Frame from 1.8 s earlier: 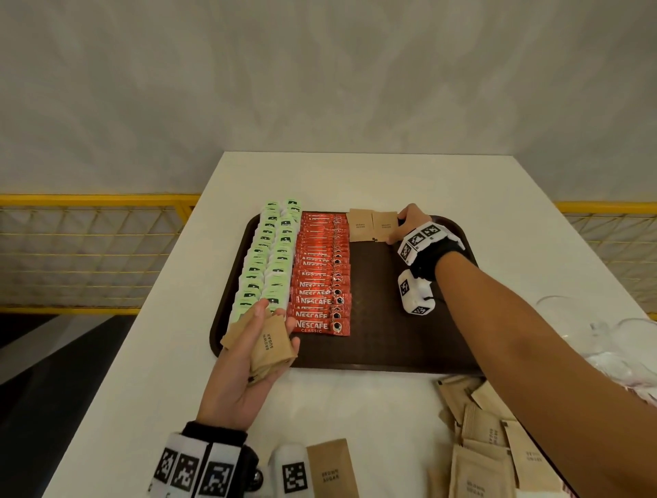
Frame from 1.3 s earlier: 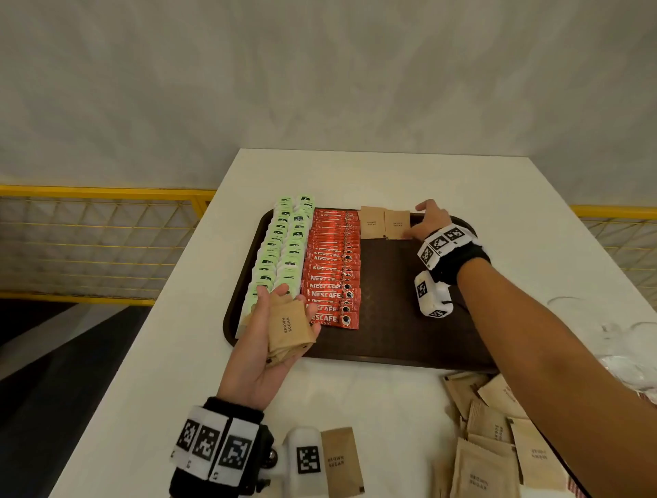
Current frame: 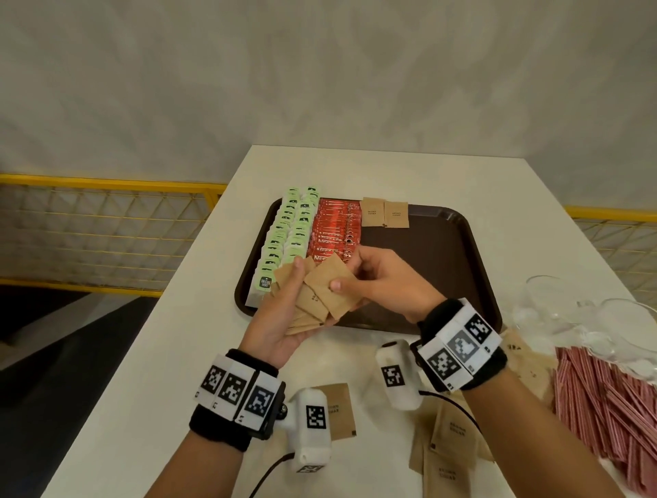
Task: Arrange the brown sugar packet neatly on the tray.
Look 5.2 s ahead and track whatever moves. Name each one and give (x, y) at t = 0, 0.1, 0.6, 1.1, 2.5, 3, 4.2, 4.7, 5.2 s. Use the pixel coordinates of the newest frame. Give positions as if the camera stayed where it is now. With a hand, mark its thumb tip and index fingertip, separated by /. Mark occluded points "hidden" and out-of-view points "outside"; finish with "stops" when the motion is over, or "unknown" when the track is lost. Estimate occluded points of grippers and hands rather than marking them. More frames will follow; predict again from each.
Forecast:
stack of brown sugar packets: (305, 299) (304, 301) (299, 286) (309, 280) (302, 272) (305, 269) (314, 265) (298, 270) (301, 270)
brown sugar packet: (334, 284) (339, 282) (348, 290) (355, 286) (386, 217) (402, 218) (396, 220) stops
left hand: (303, 257)/(317, 254) (302, 261)/(317, 257) (323, 283)/(320, 262) (336, 281)/(335, 264) (294, 241)/(319, 242) (298, 240)/(324, 243) (311, 236)/(326, 235) (290, 239)/(305, 237) (295, 240)/(309, 239)
right hand: (331, 285)/(350, 280) (336, 278)/(353, 276) (337, 284)/(339, 269) (341, 289)/(333, 275) (376, 220)/(394, 217) (398, 218)/(406, 218) (414, 207)/(419, 203) (401, 221)/(403, 222) (406, 218)/(408, 206)

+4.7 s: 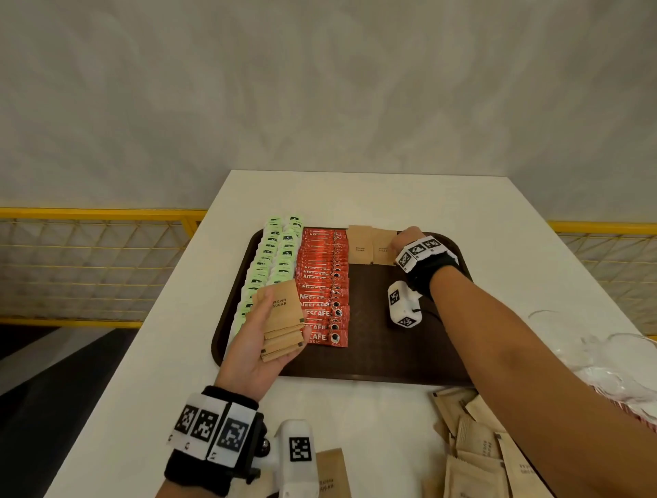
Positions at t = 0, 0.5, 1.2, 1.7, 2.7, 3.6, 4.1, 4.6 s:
stack of brown sugar packets: (282, 319) (285, 319) (276, 321) (281, 321) (296, 339) (279, 346) (263, 335) (269, 331)
brown sugar packet: (384, 249) (384, 248) (381, 248) (384, 248) (386, 265) hidden hidden hidden
brown sugar packet: hidden hidden hidden hidden (319, 314) (373, 274) (373, 253) (375, 252)
brown sugar packet: hidden hidden hidden hidden hidden (348, 280) (357, 256) (358, 254)
left hand: (271, 286)/(289, 280) (277, 286)/(293, 282) (268, 288)/(287, 285) (272, 289)/(291, 285) (297, 308)/(310, 291) (290, 297)/(300, 289) (272, 287)/(279, 282) (279, 284)/(286, 284)
right hand: (390, 250)/(392, 249) (395, 246)/(396, 233) (366, 236)/(358, 234) (397, 238)/(402, 221) (322, 302)/(321, 295) (365, 278)/(364, 267) (372, 252)/(383, 247) (370, 256)/(384, 248)

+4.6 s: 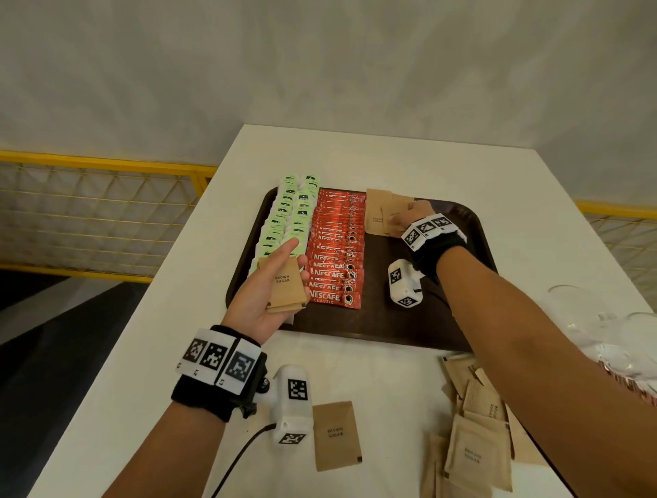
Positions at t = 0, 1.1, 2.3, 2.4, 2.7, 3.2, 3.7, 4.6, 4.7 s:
stack of brown sugar packets: (285, 286) (293, 277) (291, 280) (292, 279) (294, 279) (310, 270) (310, 275) (306, 265) (306, 265)
brown sugar packet: (392, 218) (404, 223) (402, 221) (402, 221) (403, 223) (405, 227) (410, 233) stops
left hand: (298, 241)/(304, 241) (283, 229)/(305, 236) (287, 234)/(305, 242) (286, 233)/(304, 241) (289, 232)/(307, 241) (292, 223)/(323, 232) (326, 262)/(333, 236) (319, 241)/(328, 225) (319, 242)/(330, 229)
right hand: (386, 222)/(401, 215) (402, 220)/(417, 220) (406, 228)/(402, 216) (410, 228)/(403, 216) (407, 231)/(401, 218) (324, 220)/(331, 211) (329, 265)/(328, 242) (328, 273)/(326, 259) (330, 275)/(328, 258)

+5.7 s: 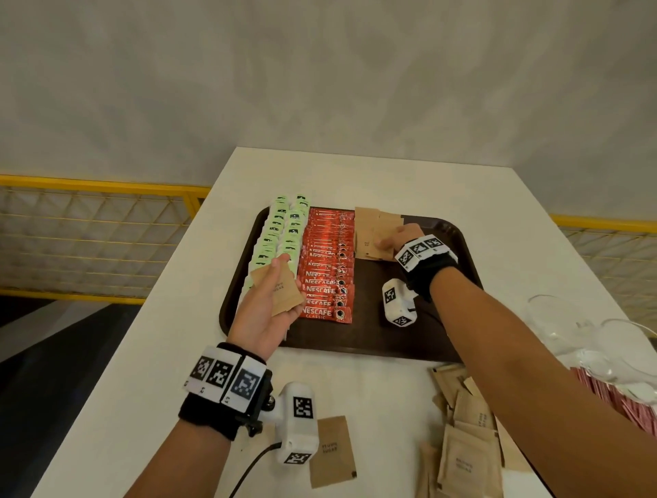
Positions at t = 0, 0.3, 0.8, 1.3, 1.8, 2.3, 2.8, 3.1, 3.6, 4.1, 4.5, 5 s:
stack of brown sugar packets: (281, 290) (281, 291) (294, 293) (292, 295) (295, 295) (291, 296) (291, 295) (292, 296) (303, 289) hidden hidden hidden
brown sugar packet: (382, 243) (382, 243) (396, 244) stops
brown sugar packet: hidden hidden hidden hidden hidden hidden hidden hidden hidden (344, 293) (379, 249) (368, 248)
left hand: (281, 258)/(294, 253) (281, 259)/(295, 256) (301, 269)/(300, 261) (299, 270)/(298, 262) (301, 270)/(301, 262) (298, 269)/(297, 261) (298, 269)/(297, 260) (299, 271)/(297, 263) (292, 257)/(309, 262) (325, 275)/(331, 277) (355, 330)/(352, 312) (348, 345)/(351, 333)
right hand: (375, 244)/(398, 237) (378, 242)/(394, 238) (393, 251)/(408, 239) (388, 248)/(403, 242) (369, 250)/(368, 238) (383, 246)/(396, 231) (394, 252)/(407, 244) (396, 251)/(404, 242) (361, 235)/(366, 226) (350, 291)/(347, 288) (385, 251)/(391, 246) (369, 252)/(381, 248)

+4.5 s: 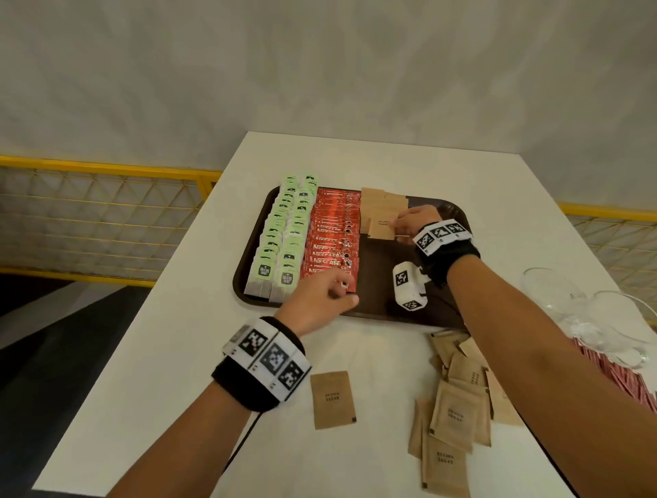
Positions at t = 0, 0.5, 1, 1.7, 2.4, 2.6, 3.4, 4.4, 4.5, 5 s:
brown sugar packet: (333, 399) (333, 399) (333, 399) (358, 393) hidden hidden hidden hidden hidden hidden
bunch of brown sugar packets: (453, 417) (453, 417) (453, 417) (444, 420) (426, 398) (421, 380) (399, 308) (336, 298) (330, 294) (315, 277)
brown sugar packet: hidden hidden hidden hidden hidden hidden hidden (381, 291) (372, 290) (350, 274)
left hand: (358, 292)/(355, 277) (351, 309)/(355, 299) (357, 312)/(361, 299) (361, 404)/(363, 372) (438, 433)/(436, 376) (439, 409)/(433, 346) (408, 286)/(408, 282) (347, 277)/(353, 264) (342, 272)/(345, 257) (336, 264)/(334, 249)
right hand: (389, 227)/(394, 221) (374, 230)/(386, 226) (388, 209)/(390, 210) (445, 436)/(422, 352) (440, 414)/(433, 364) (438, 401)/(435, 367) (404, 330)/(393, 293) (362, 290)/(364, 252) (358, 281)/(357, 259) (358, 273)/(360, 264)

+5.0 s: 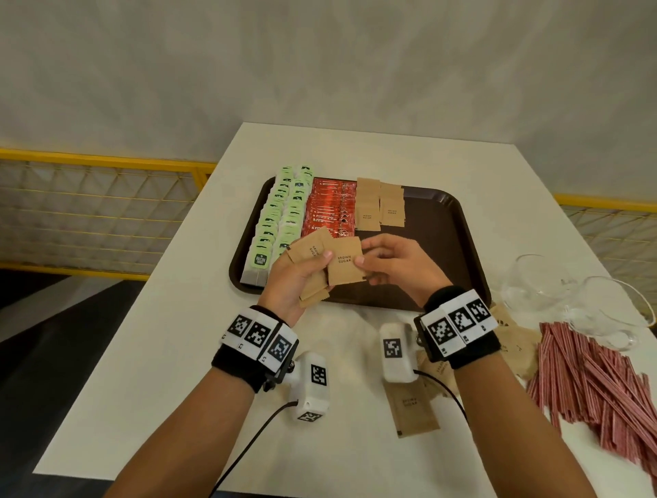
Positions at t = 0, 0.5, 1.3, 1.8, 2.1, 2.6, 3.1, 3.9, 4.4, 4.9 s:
bunch of brown sugar packets: (311, 265) (313, 254) (313, 251) (318, 243) (324, 255) (324, 264) (328, 260) (327, 257) (310, 252) (315, 253)
brown sugar packet: (346, 260) (401, 218) (391, 216) (392, 213) (392, 213) (392, 213) (392, 213) (392, 213) hidden hidden
brown sugar packet: hidden hidden hidden hidden (342, 221) (352, 249) (367, 236) (366, 244) (383, 220) (379, 219)
left hand: (331, 252)/(330, 237) (319, 236)/(323, 226) (316, 240)/(321, 225) (326, 231)/(330, 219) (329, 230)/(337, 219) (336, 245)/(340, 233) (335, 244)/(337, 230) (332, 243)/(327, 224) (313, 238)/(306, 220) (317, 239)/(312, 221)
right hand: (354, 260)/(355, 251) (410, 220)/(411, 218) (396, 226)/(404, 217) (361, 193)/(369, 194) (339, 227)/(339, 226) (351, 244)/(344, 236) (360, 242)/(356, 226) (359, 245)/(353, 238) (375, 225)/(382, 214) (375, 224)/(390, 213)

